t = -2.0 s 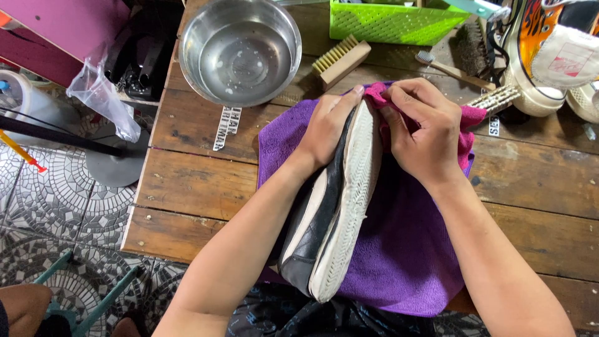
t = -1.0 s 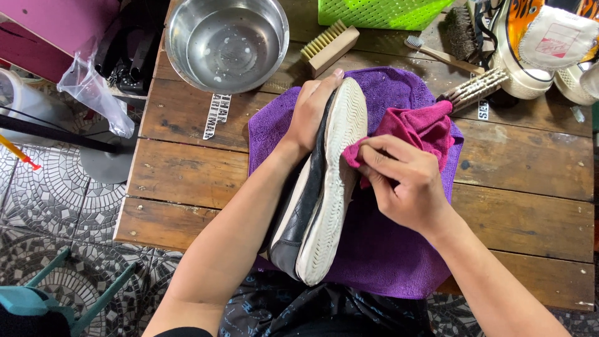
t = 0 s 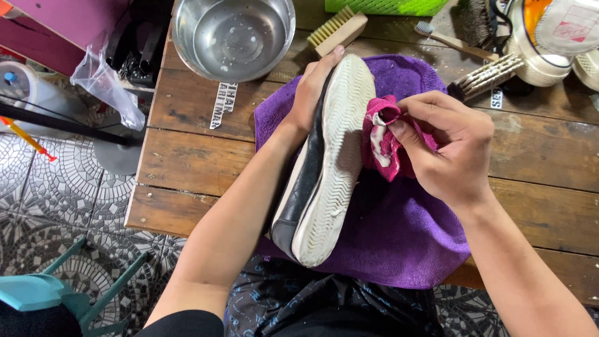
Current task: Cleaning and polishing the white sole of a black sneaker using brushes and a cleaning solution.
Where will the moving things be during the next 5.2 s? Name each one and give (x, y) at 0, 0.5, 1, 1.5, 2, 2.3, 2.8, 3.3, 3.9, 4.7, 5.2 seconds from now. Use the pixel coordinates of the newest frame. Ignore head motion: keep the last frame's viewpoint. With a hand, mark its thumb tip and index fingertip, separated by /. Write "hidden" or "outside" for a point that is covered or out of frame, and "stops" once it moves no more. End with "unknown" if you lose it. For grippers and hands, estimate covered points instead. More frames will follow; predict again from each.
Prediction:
black sneaker with white sole: (325, 164) (327, 167) (331, 170) stops
pink cloth: (391, 139) (401, 114) (384, 107) (372, 111) (362, 133) (377, 134) (375, 133) (369, 137) (387, 129) stops
left hand: (343, 48)/(345, 76) (350, 52)/(351, 93) (343, 52)/(353, 83) (352, 81)/(354, 49) (348, 53)/(328, 87) (354, 50)/(329, 87) (371, 81)/(339, 98) (378, 86)/(348, 107) (379, 86)/(340, 100) (379, 86)/(339, 98) (355, 154)/(371, 91)
right hand: (392, 118)/(390, 112) (414, 79)/(412, 66) (376, 66)/(362, 61) (364, 75)/(355, 71) (361, 112)/(337, 119) (370, 135)/(347, 146) (390, 105)/(363, 106) (366, 124)/(352, 129) (375, 152)/(350, 160) (381, 166)/(361, 174) (361, 169)/(346, 173)

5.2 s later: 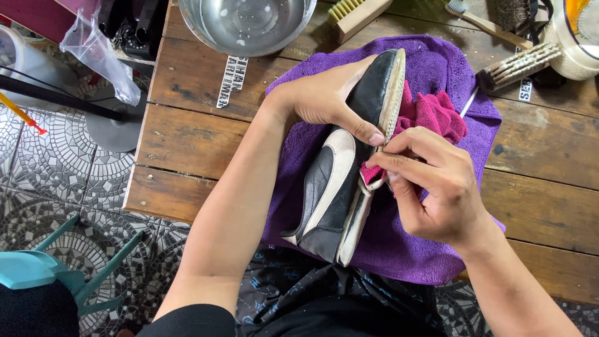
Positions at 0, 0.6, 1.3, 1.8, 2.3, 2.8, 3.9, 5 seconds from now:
black sneaker with white sole: (350, 162) (349, 164) (350, 163) (352, 164) (351, 162) (349, 162) (349, 155) (354, 126)
pink cloth: (423, 122) (422, 127) (421, 128) (421, 137) (422, 131) (420, 131) (418, 139) (413, 103)
left hand: (381, 144)/(399, 74) (383, 138)/(400, 75) (386, 138)/(398, 82) (384, 137)/(394, 89) (387, 132)/(395, 86) (386, 132)/(394, 87) (379, 121)/(395, 40) (388, 14)/(398, 0)
right hand: (390, 161)/(371, 164) (381, 172)/(366, 178) (380, 182)/(364, 186) (367, 203)/(353, 218) (398, 175)/(378, 177) (356, 184)/(339, 197) (452, 149)/(415, 164) (398, 82)/(412, 59)

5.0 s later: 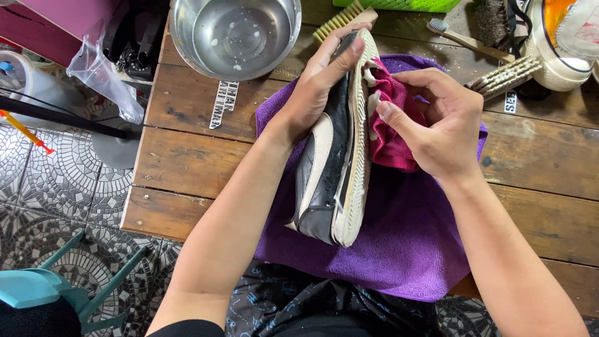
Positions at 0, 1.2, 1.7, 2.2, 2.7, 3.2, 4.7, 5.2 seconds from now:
pink cloth: (393, 122) (413, 155) (402, 200) hidden (308, 220) (302, 201) (247, 225) (345, 204)
left hand: (360, 42)/(373, 26) (359, 48)/(368, 43) (360, 50)/(370, 44) (357, 48)/(367, 43) (359, 48)/(366, 55) (359, 49)/(368, 50) (363, 53)/(371, 50) (357, 46)/(369, 46)
right hand: (377, 102)/(390, 80) (384, 147)/(360, 151) (379, 229)/(362, 239) (365, 199)/(342, 208) (394, 225)/(373, 246) (386, 175)/(364, 179) (362, 238)/(342, 241) (394, 192)/(400, 193)

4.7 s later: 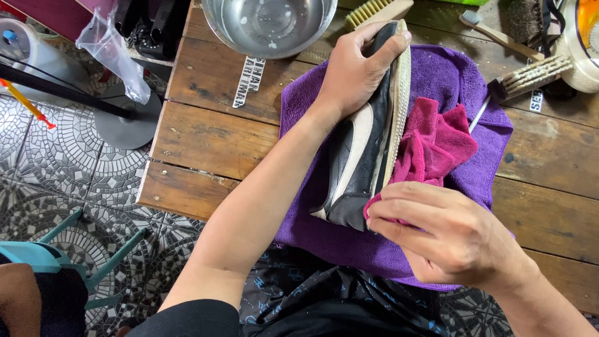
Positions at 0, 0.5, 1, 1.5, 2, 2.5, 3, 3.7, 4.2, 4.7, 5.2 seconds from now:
black sneaker with white sole: (369, 131) (366, 127) (366, 129) (374, 126) (367, 119) (375, 125) (381, 125) (375, 129) (393, 130) (391, 143) (385, 151)
pink cloth: (426, 150) (446, 153) (468, 161) (463, 117) (486, 159) outside (577, 162) stops
left hand: (406, 35)/(409, 36) (398, 28)/(406, 31) (394, 29)/(405, 30) (386, 20)/(395, 40) (362, 12)/(354, 45) (389, 19)/(417, 1) (389, 20)/(410, 24) (383, 27)/(403, 31) (421, 7)/(449, 49) (424, 21)/(423, 48) (426, 34)/(432, 46)
right hand: (398, 220)/(375, 224) (430, 178)/(437, 179) (389, 237)/(383, 246) (436, 76)/(432, 77) (389, 243)/(385, 244) outside (467, 189)/(466, 180) (565, 121)/(547, 101) (535, 108)/(558, 32) (526, 105)/(534, 38) (529, 82)/(569, 73)

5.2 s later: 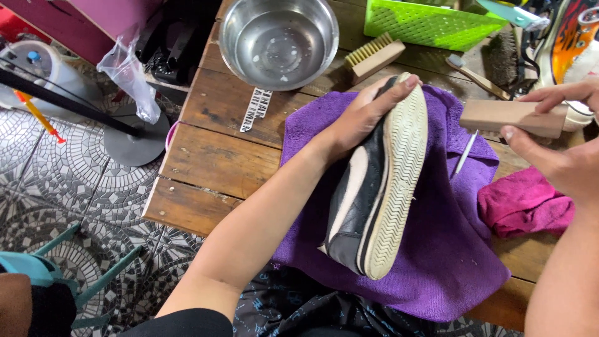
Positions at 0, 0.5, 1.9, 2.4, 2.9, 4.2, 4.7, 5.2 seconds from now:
black sneaker with white sole: (379, 180) (379, 179) (375, 183) (376, 184) (377, 179) (374, 170) (370, 169) (369, 171)
wooden scrub brush with cream bristles: (513, 118) (342, 12) (284, 19) (316, 22) (445, 5) (467, 160) (443, 150) (438, 174)
left hand: (413, 81)/(420, 89) (412, 83)/(428, 80) (404, 86)/(423, 75) (404, 86)/(423, 81) (406, 82)/(410, 94) (390, 80)/(417, 83) (382, 77)/(415, 80) (382, 79)/(414, 85)
right hand: (508, 123)/(541, 117) (343, 24)/outside (304, 32)/(303, 10) (335, 36)/(337, 22) (470, 8)/(459, 10) (428, 203)/(477, 127) (417, 196)/(444, 134) (410, 217)/(439, 158)

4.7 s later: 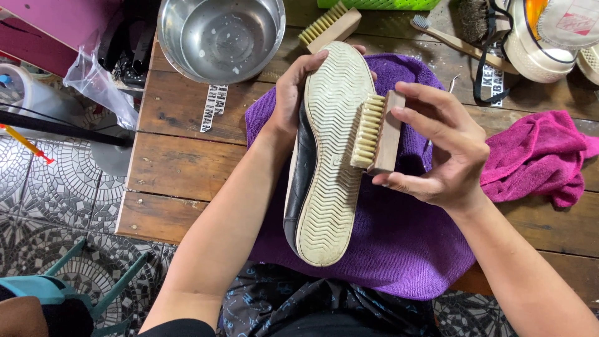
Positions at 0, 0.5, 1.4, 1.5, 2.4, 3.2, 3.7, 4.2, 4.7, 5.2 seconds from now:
wooden scrub brush with cream bristles: (378, 133) (375, 159) (376, 141) (369, 190) (379, 161) (380, 150) (364, 202) (373, 150) (355, 211) (370, 173)
left hand: (326, 54)/(363, 53) (327, 57)/(364, 57) (321, 57)/(359, 52) (322, 60)/(358, 53) (337, 69)/(366, 61) (321, 64)/(357, 53) stops
right hand: (375, 179)/(396, 109) (371, 202)/(389, 138) (366, 187)/(385, 121) (379, 240)/(368, 174) (377, 204)/(375, 139) (369, 196)/(388, 126) (363, 243)/(362, 185) (358, 196)/(383, 130) (368, 257)/(354, 196) (361, 214)/(382, 162)

